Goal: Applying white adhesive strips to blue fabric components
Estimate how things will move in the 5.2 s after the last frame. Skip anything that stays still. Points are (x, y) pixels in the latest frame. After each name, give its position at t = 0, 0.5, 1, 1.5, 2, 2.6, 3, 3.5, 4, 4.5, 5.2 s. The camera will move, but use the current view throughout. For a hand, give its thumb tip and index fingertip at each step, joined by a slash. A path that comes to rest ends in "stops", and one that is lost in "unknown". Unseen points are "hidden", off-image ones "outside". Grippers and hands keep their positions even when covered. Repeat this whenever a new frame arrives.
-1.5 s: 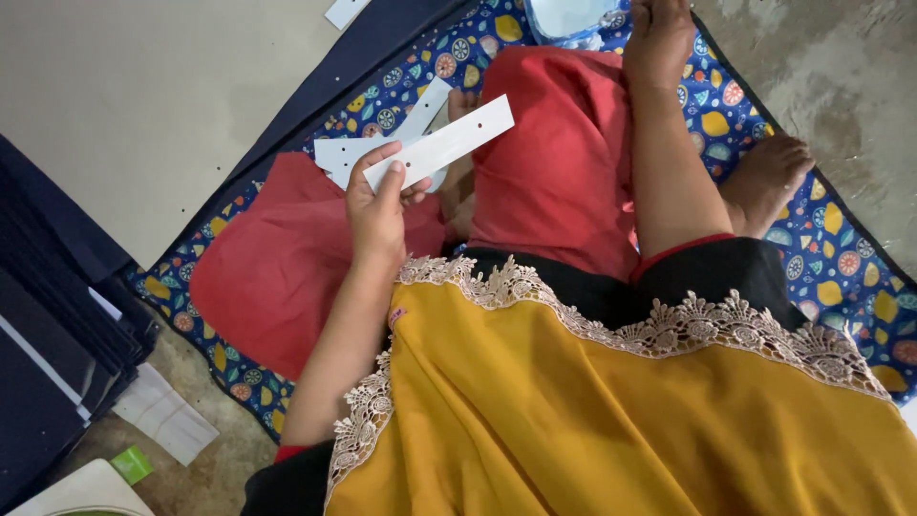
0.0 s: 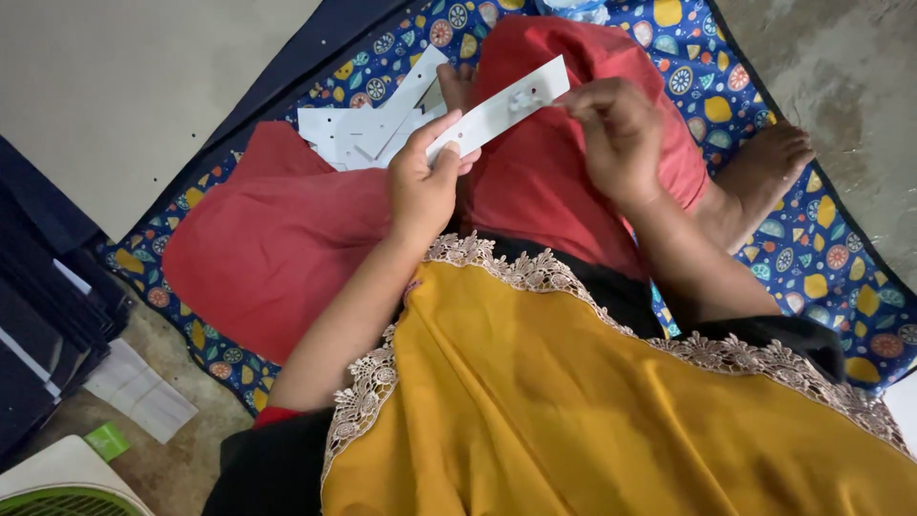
white strip with two holes: (497, 112) (492, 107) (494, 107) (485, 96) (468, 87) (292, 94) (220, 117) (150, 127) (192, 147) (182, 157) (188, 163)
small glue applicator stick: (542, 102) (545, 104) (507, 102) (483, 128) (489, 105) hidden hidden hidden hidden hidden hidden
left hand: (452, 146)/(458, 113) (448, 144)/(456, 113) (448, 146)/(450, 114) (440, 144)/(436, 104) (423, 133)/(418, 101) (271, 152)/(267, 152) (207, 172)/(211, 198) (101, 197)/(37, 187) (182, 205)/(137, 197) (183, 206)/(138, 199) (191, 212)/(166, 192)
right hand: (576, 98)/(571, 106) (590, 107)/(581, 117) (571, 115)/(541, 123) (520, 143)/(505, 153) (545, 105)/(530, 119) outside (380, 7)/outside (204, 104)/(159, 58) (232, 129)/(203, 107) (215, 137)/(184, 116) (225, 140)/(192, 118)

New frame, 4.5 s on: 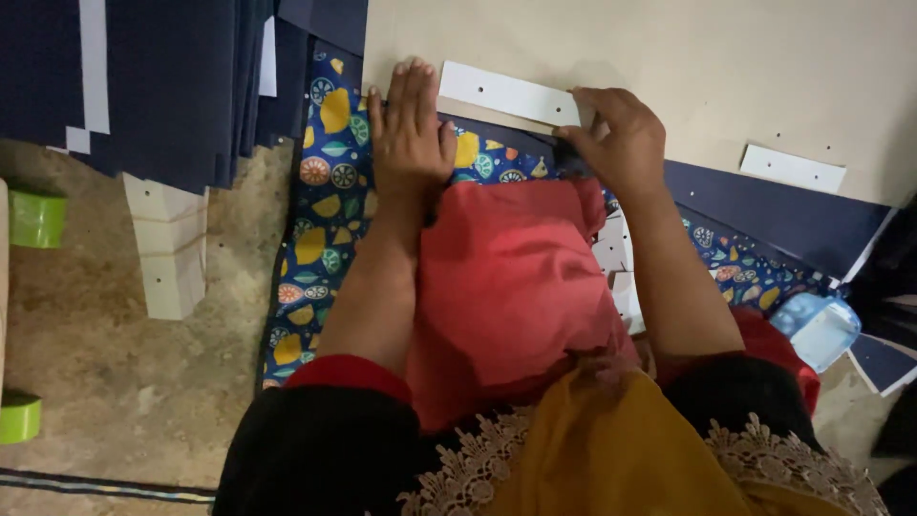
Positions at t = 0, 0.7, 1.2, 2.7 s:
left hand: (449, 121)/(430, 69) (445, 131)/(452, 92) stops

